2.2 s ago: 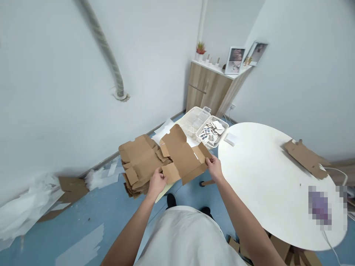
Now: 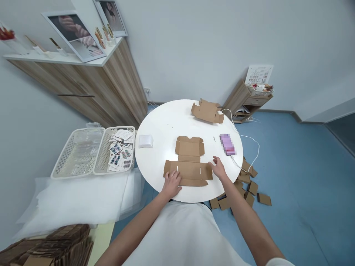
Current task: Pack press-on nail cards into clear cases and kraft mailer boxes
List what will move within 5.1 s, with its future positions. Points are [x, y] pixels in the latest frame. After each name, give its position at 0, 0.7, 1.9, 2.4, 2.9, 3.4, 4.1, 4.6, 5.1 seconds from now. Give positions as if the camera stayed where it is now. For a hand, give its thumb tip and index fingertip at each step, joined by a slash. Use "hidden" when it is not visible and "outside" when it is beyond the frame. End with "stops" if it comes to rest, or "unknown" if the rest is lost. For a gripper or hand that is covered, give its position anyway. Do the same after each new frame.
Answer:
flat kraft mailer box blank: [189, 162] [187, 162] [189, 164] [187, 166] [203, 176] [260, 246] hidden hidden hidden
left hand: [181, 188]/[183, 179] [178, 181]/[183, 177] [175, 182]/[164, 164] [168, 174]/[168, 171] [190, 190]/[192, 181] [252, 234]/[261, 212] [184, 192]/[182, 182] [111, 236]/[109, 225] outside
right hand: [210, 163]/[213, 157] [200, 149]/[199, 148] [203, 159]/[203, 155] [207, 182]/[210, 174] [233, 197]/[232, 187] outside [204, 192]/[200, 187] [139, 211]/[138, 204] outside

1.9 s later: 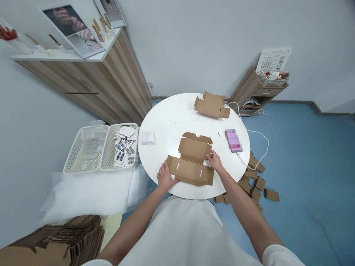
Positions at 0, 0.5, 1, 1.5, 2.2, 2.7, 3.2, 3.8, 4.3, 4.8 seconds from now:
flat kraft mailer box blank: [192, 160] [191, 162] [206, 171] [262, 241] hidden hidden hidden hidden hidden hidden
kraft mailer box: [33, 256] [33, 256] [33, 256] [33, 256] [33, 256] [33, 256] outside outside [57, 229] [154, 169]
left hand: [178, 178]/[167, 161] [170, 171]/[170, 168] [193, 188]/[195, 178] [256, 234]/[267, 212] [186, 190]/[184, 180] [117, 228]/[115, 218] outside outside [70, 264]/[46, 263] [137, 190]/[138, 183]
right hand: [207, 156]/[207, 151] [210, 179]/[214, 171] [237, 196]/[237, 186] outside [206, 191]/[202, 186] [142, 207]/[141, 199] outside/[50, 263] [46, 243]/[51, 243] [72, 221]/[77, 209] [178, 175]/[178, 168]

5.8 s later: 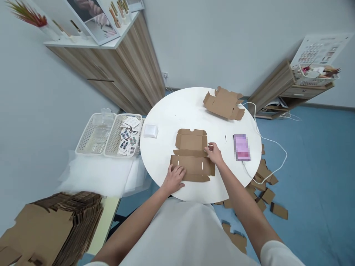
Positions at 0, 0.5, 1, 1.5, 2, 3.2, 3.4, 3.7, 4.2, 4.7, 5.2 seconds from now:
left hand: [184, 185]/[188, 171] [182, 175]/[185, 153] [181, 176]/[186, 158] [170, 169]/[167, 159] [171, 168]/[172, 160] [178, 175]/[175, 156] [179, 182]/[177, 156] [179, 181]/[178, 156] [181, 180]/[178, 157] [176, 168]/[176, 164] [172, 162]/[172, 158]
right hand: [206, 150]/[208, 145] [206, 155]/[202, 150] [195, 181]/[195, 159] unknown

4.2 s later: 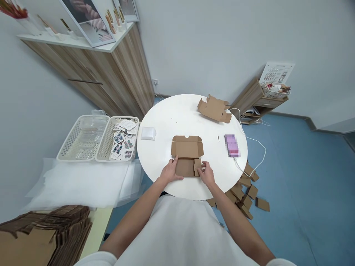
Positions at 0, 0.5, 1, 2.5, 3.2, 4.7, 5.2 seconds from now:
kraft mailer box: [187, 157] [188, 155] [190, 152] [190, 151] [190, 151] [192, 162] [192, 164]
white foam-wrapped nail case: [148, 133] [148, 133] [148, 133] [188, 158] [191, 162] hidden hidden
left hand: [183, 179]/[178, 156] [176, 168]/[176, 164] [173, 161]/[172, 158] [183, 164]/[182, 160] [186, 163]/[184, 159] [176, 162]/[179, 161] [180, 169]/[178, 162]
right hand: [199, 170]/[201, 163] [200, 168]/[201, 164] [200, 163]/[204, 159] [194, 164]/[194, 161] [200, 162]/[198, 158] [210, 165]/[205, 158] [205, 172]/[207, 163]

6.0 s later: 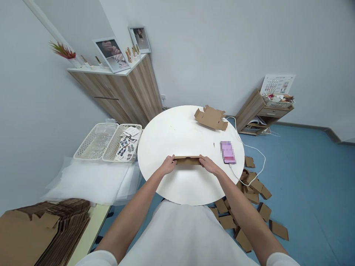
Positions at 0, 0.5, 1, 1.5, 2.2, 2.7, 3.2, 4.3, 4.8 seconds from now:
kraft mailer box: [187, 160] [186, 159] [185, 158] [186, 159] [187, 160] [187, 161] [189, 175] [263, 209] hidden
left hand: [176, 161]/[177, 160] [174, 161]/[175, 154] [172, 161]/[176, 153] [173, 160]/[176, 153] [176, 158]/[176, 154] [176, 167]/[176, 160] [177, 179]/[174, 171] [255, 213]/[252, 194] [226, 197]/[225, 190]

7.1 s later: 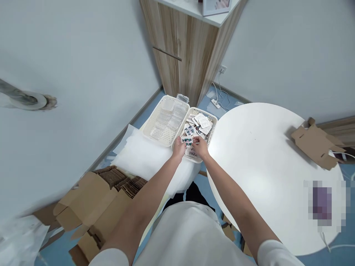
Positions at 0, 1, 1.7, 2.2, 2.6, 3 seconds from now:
card of teal press-on nails: [187, 140] [256, 199] [249, 190] [225, 173] [222, 167] [220, 158]
right hand: [193, 144]/[193, 139] [262, 213]/[261, 200] [253, 203]/[252, 190] [229, 184]/[230, 172] [224, 178]/[227, 168] [220, 169]/[225, 161]

